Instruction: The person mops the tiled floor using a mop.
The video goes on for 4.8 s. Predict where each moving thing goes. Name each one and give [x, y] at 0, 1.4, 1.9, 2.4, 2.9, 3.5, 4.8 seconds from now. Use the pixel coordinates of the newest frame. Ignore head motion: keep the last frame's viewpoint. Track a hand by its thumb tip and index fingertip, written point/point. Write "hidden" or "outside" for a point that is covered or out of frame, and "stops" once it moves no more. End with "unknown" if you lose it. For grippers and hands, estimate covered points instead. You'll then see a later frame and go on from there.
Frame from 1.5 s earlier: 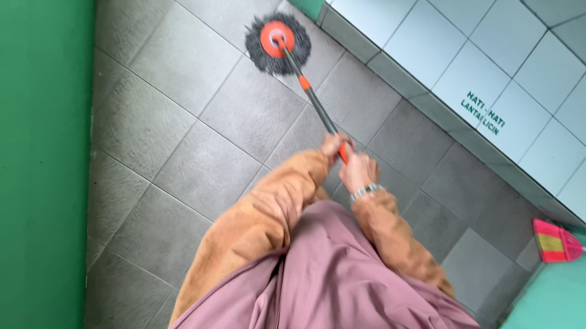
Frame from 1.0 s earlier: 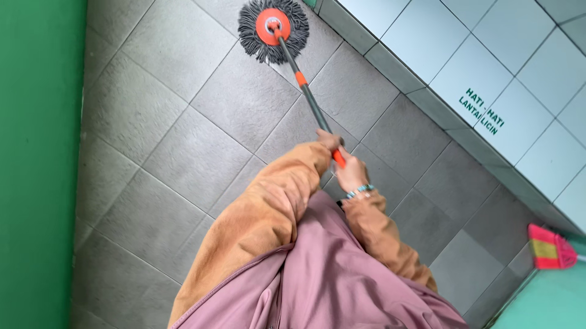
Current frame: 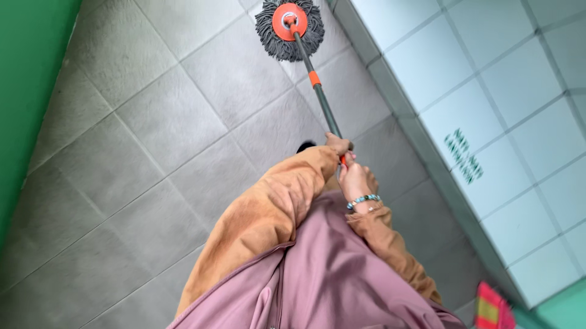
orange and gray spin mop: [314, 79] [424, 157] [415, 136] [343, 45] [328, 89] [286, 45] [319, 163]
left hand: [350, 145]/[326, 135] [484, 214]/[465, 209] [485, 196]/[448, 190] [381, 102]/[380, 105] [379, 152]/[379, 154] [322, 110]/[305, 107] [347, 221]/[334, 215]
right hand: [343, 165]/[346, 151] [507, 253]/[503, 236] [503, 224]/[500, 209] [385, 123]/[384, 113] [395, 179]/[387, 157] [327, 128]/[327, 129] [343, 267]/[345, 246]

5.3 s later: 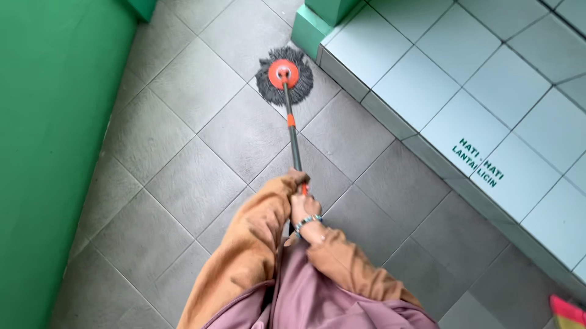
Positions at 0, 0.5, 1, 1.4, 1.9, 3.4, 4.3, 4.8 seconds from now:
orange and gray spin mop: [290, 120] [285, 126] [271, 192] [267, 206] [265, 160] [227, 170] [184, 185] [201, 152]
left hand: [308, 173]/[299, 170] [307, 187]/[299, 182] [288, 246]/[286, 247] [279, 255]/[278, 256] [269, 216]/[267, 217] [230, 230]/[230, 235] [182, 235]/[183, 244] [196, 195]/[196, 205]
right hand: [299, 198]/[299, 200] [291, 211]/[292, 212] [264, 291]/[268, 280] [253, 296]/[258, 289] [244, 238]/[249, 233] [196, 256]/[213, 240] [149, 251]/[163, 247] [175, 215]/[179, 216]

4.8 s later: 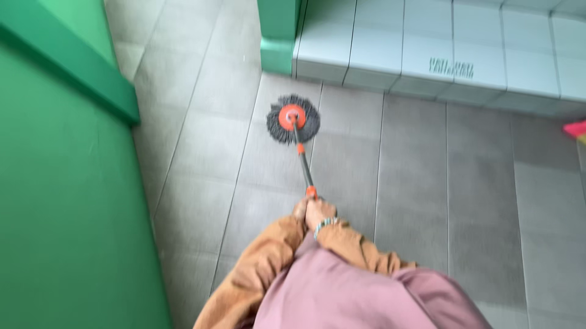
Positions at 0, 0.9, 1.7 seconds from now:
orange and gray spin mop: [300, 148] [301, 109] [299, 172]
left hand: [314, 187]/[319, 195] [309, 151]/[317, 158] [299, 233]/[309, 236]
right hand: [312, 210]/[313, 211] [310, 170]/[311, 169] [303, 245]/[307, 239]

